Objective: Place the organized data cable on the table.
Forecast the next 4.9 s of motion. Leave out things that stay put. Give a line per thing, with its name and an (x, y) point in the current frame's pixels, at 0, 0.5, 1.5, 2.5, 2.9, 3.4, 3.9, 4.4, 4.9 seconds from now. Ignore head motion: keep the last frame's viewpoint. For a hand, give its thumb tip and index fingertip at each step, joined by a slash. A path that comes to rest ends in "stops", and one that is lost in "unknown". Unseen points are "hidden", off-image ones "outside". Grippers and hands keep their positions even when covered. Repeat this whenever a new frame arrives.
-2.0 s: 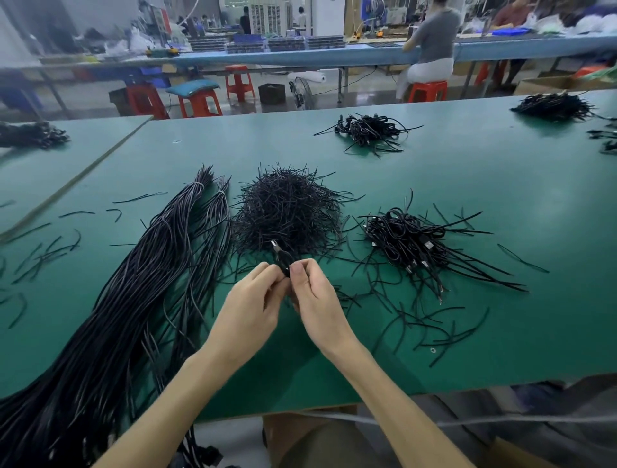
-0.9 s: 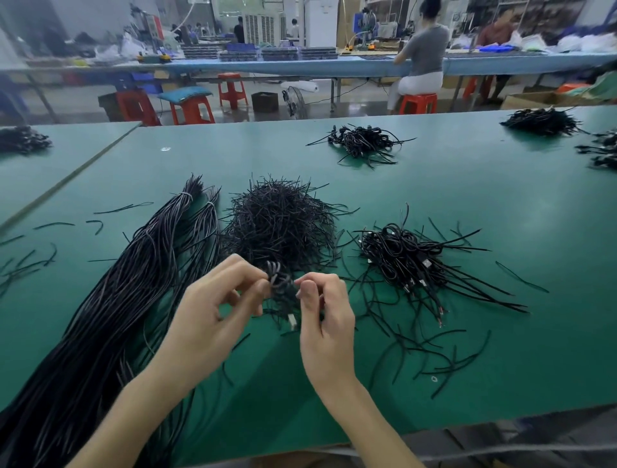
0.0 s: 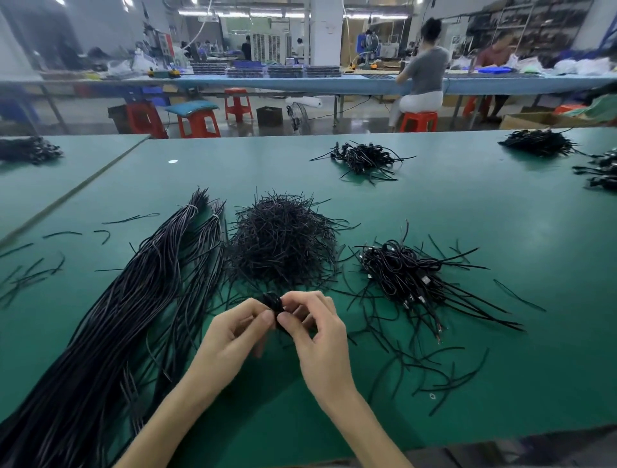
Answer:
black USB data cable: (273, 305) (270, 305) (273, 323) (282, 301) (278, 301) (278, 303) (272, 292) (296, 331) (287, 338)
left hand: (273, 311)/(271, 333) (265, 310)/(268, 325) (259, 327)/(260, 345) (266, 312)/(269, 316) (266, 314)/(264, 312) (271, 310)/(270, 324) (264, 300)/(261, 311) (271, 328)/(276, 337) (269, 335)/(267, 347)
right hand: (279, 313)/(278, 302) (288, 301)/(290, 300) (280, 321)/(272, 308) (272, 316)/(277, 317) (271, 312)/(267, 319) (282, 320)/(278, 303) (280, 308)/(290, 316) (310, 292)/(279, 343) (284, 307)/(271, 316)

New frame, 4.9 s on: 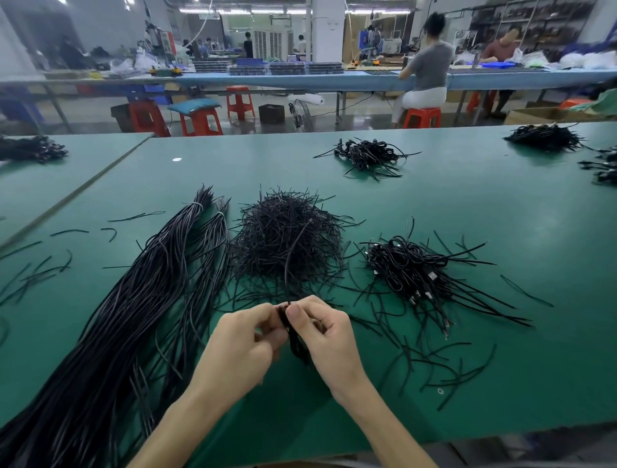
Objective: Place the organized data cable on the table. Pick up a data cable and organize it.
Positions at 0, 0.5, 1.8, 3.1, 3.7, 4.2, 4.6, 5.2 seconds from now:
black USB data cable: (294, 333) (285, 305) hidden hidden hidden hidden hidden hidden
black USB data cable: hidden hidden (235, 294) (280, 326) (292, 308) (265, 322) (283, 344) (275, 314)
left hand: (276, 330)/(274, 341) (271, 305)/(276, 315) (237, 297)/(228, 304) (284, 329)/(283, 358) (271, 305)/(283, 303) (234, 267)/(249, 292) (273, 353)/(260, 364) (267, 284)/(299, 280)
right hand: (291, 302)/(278, 311) (278, 310)/(277, 298) (268, 321)/(250, 277) (323, 307)/(315, 228) (315, 315)/(308, 328) (274, 330)/(290, 352) (293, 315)/(307, 342) (287, 327)/(294, 353)

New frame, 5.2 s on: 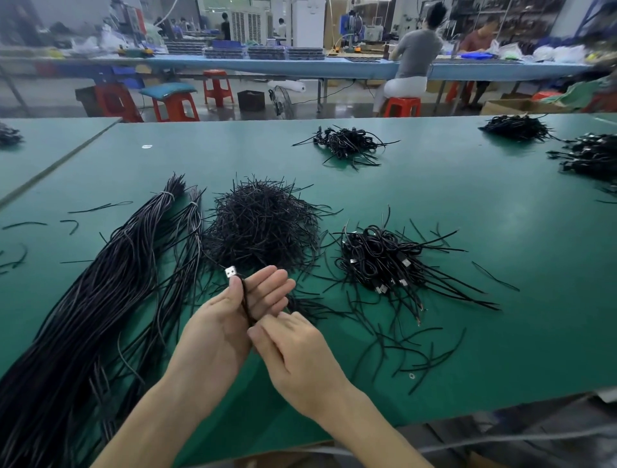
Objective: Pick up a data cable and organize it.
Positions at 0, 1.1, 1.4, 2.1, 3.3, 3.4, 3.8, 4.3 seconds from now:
black USB data cable: (246, 307) (231, 339) (236, 312) (244, 319) (255, 348) (254, 345) (254, 330) (250, 305)
left hand: (237, 276)/(272, 271) (220, 356)/(199, 371) (239, 328)/(255, 308) (244, 305)/(275, 292) (251, 356)/(239, 380) (249, 352)/(236, 371) (247, 355)/(238, 364) (254, 304)/(267, 279)
right hand: (258, 320)/(266, 346) (246, 335)/(255, 343) (267, 316)/(265, 324) (260, 325)/(261, 337) (257, 343)/(258, 353) (260, 341)/(259, 349) (270, 333)/(257, 325) (272, 313)/(266, 314)

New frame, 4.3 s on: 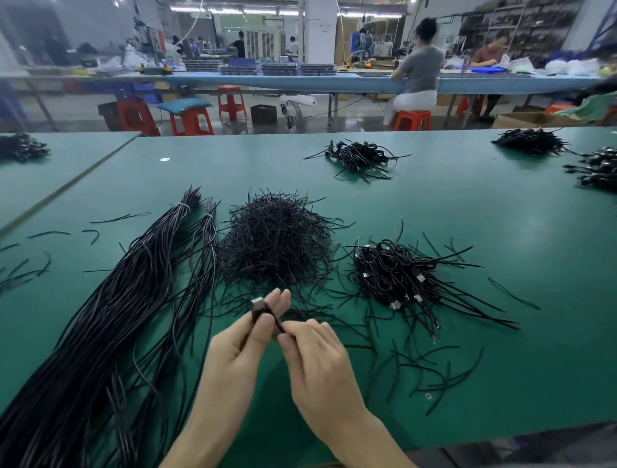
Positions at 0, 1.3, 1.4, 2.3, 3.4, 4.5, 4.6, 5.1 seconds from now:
black USB data cable: (266, 318) (267, 320) (262, 325) (275, 342) (253, 292) (257, 294) (258, 294) (257, 289)
black twist tie: hidden hidden hidden hidden (297, 310) (307, 293) (302, 287) (281, 285)
left hand: (271, 318)/(283, 293) (273, 322)/(285, 326) (270, 327)/(280, 328) (280, 330)/(255, 357) (248, 280)/(257, 305) stops
right hand: (288, 327)/(281, 329) (292, 337)/(279, 302) (288, 338)/(271, 310) (289, 339)/(279, 341) (303, 303)/(309, 307) (310, 294)/(313, 286) (308, 289)/(311, 283) (292, 283)/(291, 280)

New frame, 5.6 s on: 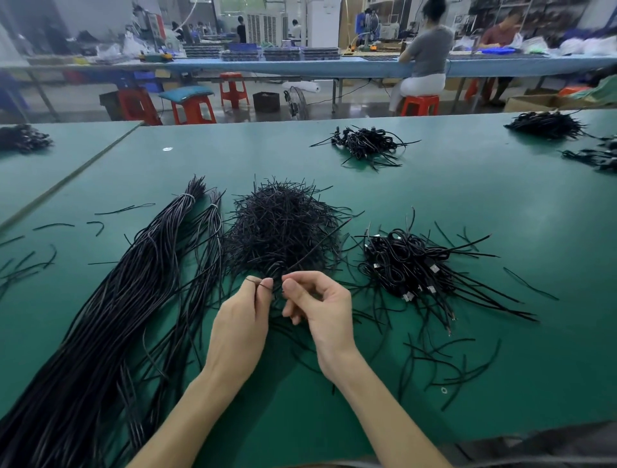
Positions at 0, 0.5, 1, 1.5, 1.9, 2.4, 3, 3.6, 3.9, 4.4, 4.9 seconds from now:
black USB data cable: (276, 278) (281, 282) (280, 281) (279, 283) (281, 295) (276, 298) (274, 298) (277, 298) (266, 306) (273, 309) (290, 279)
left hand: (266, 282)/(267, 302) (269, 282)/(270, 311) (265, 281)/(269, 309) (262, 276)/(267, 312) (260, 281)/(282, 308) (258, 282)/(252, 330) (256, 282)/(268, 331) (278, 287)/(278, 274) (245, 307)/(274, 271) (246, 305)/(280, 293) (280, 287)/(280, 296)
right hand: (285, 284)/(285, 281) (287, 285)/(297, 281) (275, 295)/(280, 289) (272, 299)/(279, 269) (267, 306)/(263, 286) (263, 309)/(270, 306) (269, 308)/(270, 331) (277, 298)/(277, 322) (279, 296)/(281, 322) (280, 298)/(280, 324) (290, 292)/(286, 312)

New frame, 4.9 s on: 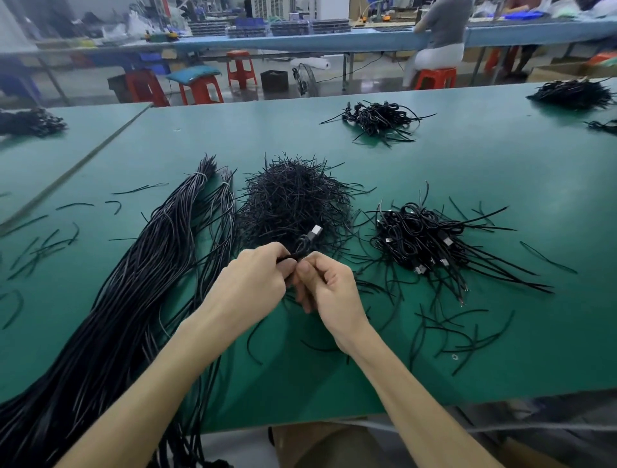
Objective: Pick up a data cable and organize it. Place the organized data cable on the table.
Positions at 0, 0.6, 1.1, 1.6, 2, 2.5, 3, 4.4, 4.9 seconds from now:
black USB data cable: (300, 249) (308, 254) (306, 248) (298, 253) (346, 226) (397, 230) hidden hidden hidden
black USB data cable: hidden hidden hidden hidden hidden hidden (224, 281) (297, 276) (297, 243)
left hand: (291, 258)/(290, 266) (292, 261)/(314, 245) (307, 248)/(289, 267) (299, 243)/(287, 267) (348, 202)/(351, 224) (357, 217)/(372, 210) (221, 268)/(202, 267) (302, 249)/(302, 273) (270, 211)/(280, 220)
right hand: (301, 263)/(297, 282) (314, 253)/(307, 275) (304, 262)/(300, 282) (297, 260)/(295, 282) (289, 276)/(289, 282) (301, 283)/(293, 286) (294, 269)/(288, 276) (313, 254)/(310, 277) (305, 248)/(289, 277)

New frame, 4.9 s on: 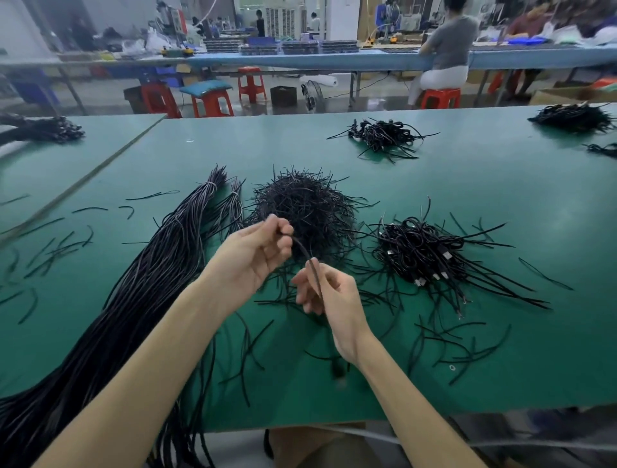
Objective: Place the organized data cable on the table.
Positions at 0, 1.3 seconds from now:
left hand: (278, 220)/(288, 228) (316, 255)/(327, 269)
right hand: (310, 256)/(294, 283) (286, 289)/(276, 294)

